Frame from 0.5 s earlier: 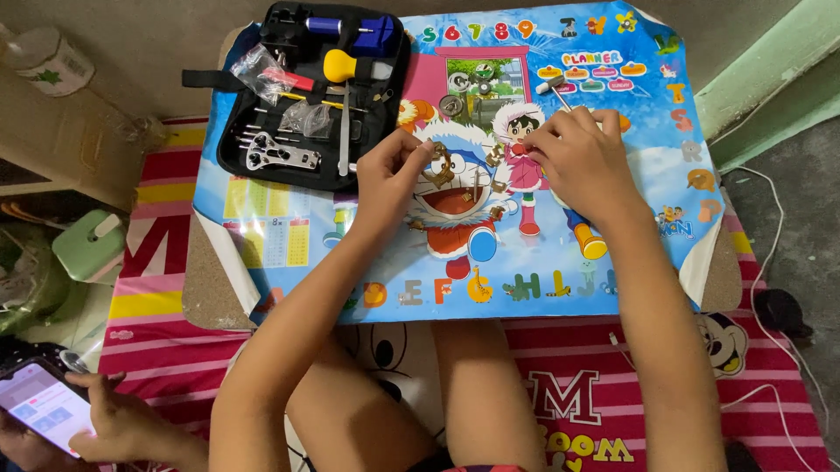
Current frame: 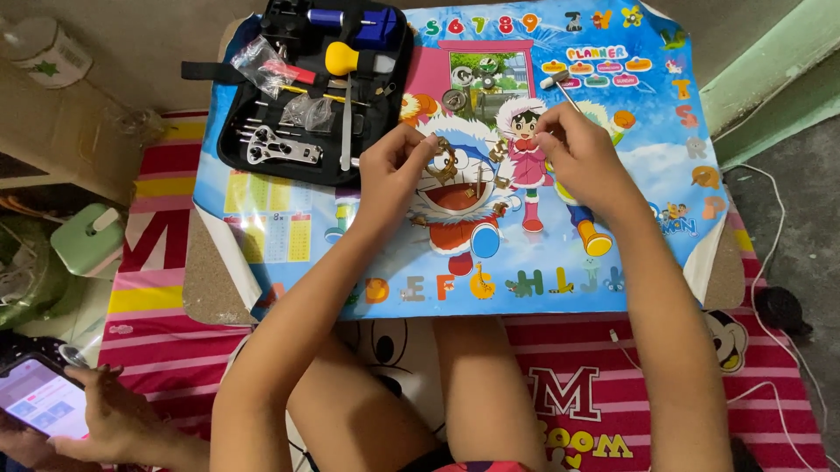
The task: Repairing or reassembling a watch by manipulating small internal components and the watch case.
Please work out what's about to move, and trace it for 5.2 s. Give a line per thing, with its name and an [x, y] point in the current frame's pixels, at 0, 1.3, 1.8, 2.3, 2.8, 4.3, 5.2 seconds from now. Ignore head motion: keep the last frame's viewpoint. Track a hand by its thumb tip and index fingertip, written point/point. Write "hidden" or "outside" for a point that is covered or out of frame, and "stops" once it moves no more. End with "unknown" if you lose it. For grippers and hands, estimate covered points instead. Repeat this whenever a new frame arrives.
gold watch case: [438, 146] [470, 166] [469, 165] [469, 163] [402, 115] [469, 166] [420, 114]
left hand: [432, 137]/[435, 152] [456, 152]/[466, 157] [455, 150]/[465, 156] [457, 150]/[463, 156] [377, 113]/[387, 126] [458, 170]/[454, 160] [416, 122]/[422, 131]
right hand: [545, 137]/[536, 137] [494, 165]/[488, 165] [497, 163]/[487, 163] [491, 159]/[482, 159] [526, 130]/[521, 130] [489, 152]/[478, 150] [471, 195]/[472, 162]

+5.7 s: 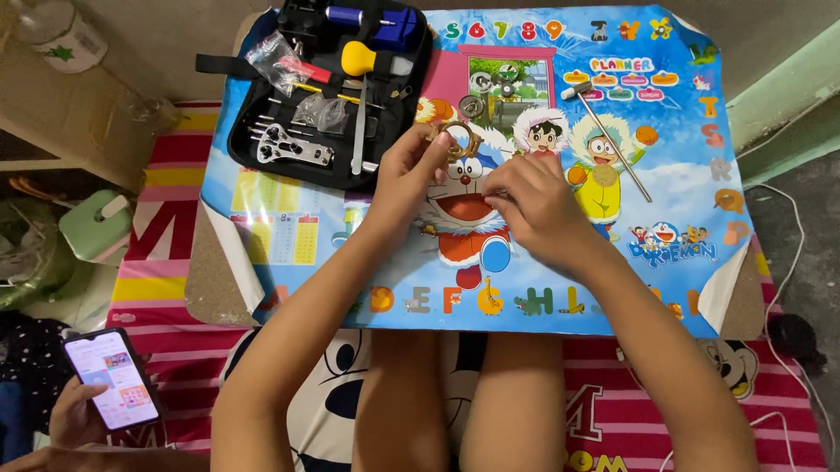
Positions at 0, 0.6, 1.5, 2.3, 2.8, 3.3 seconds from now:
gold watch case: [455, 139] [477, 156] [472, 166] [464, 167] [466, 173] [466, 179]
left hand: [446, 137]/[453, 148] [470, 158]/[472, 165] [476, 169]/[484, 154] [464, 161]/[468, 160] [480, 174]/[484, 159] [477, 177]/[486, 166]
right hand: [486, 199]/[483, 196] [507, 172]/[507, 163] [499, 173]/[498, 169] [498, 178]/[496, 165] [505, 171]/[497, 165] [497, 177]/[496, 169]

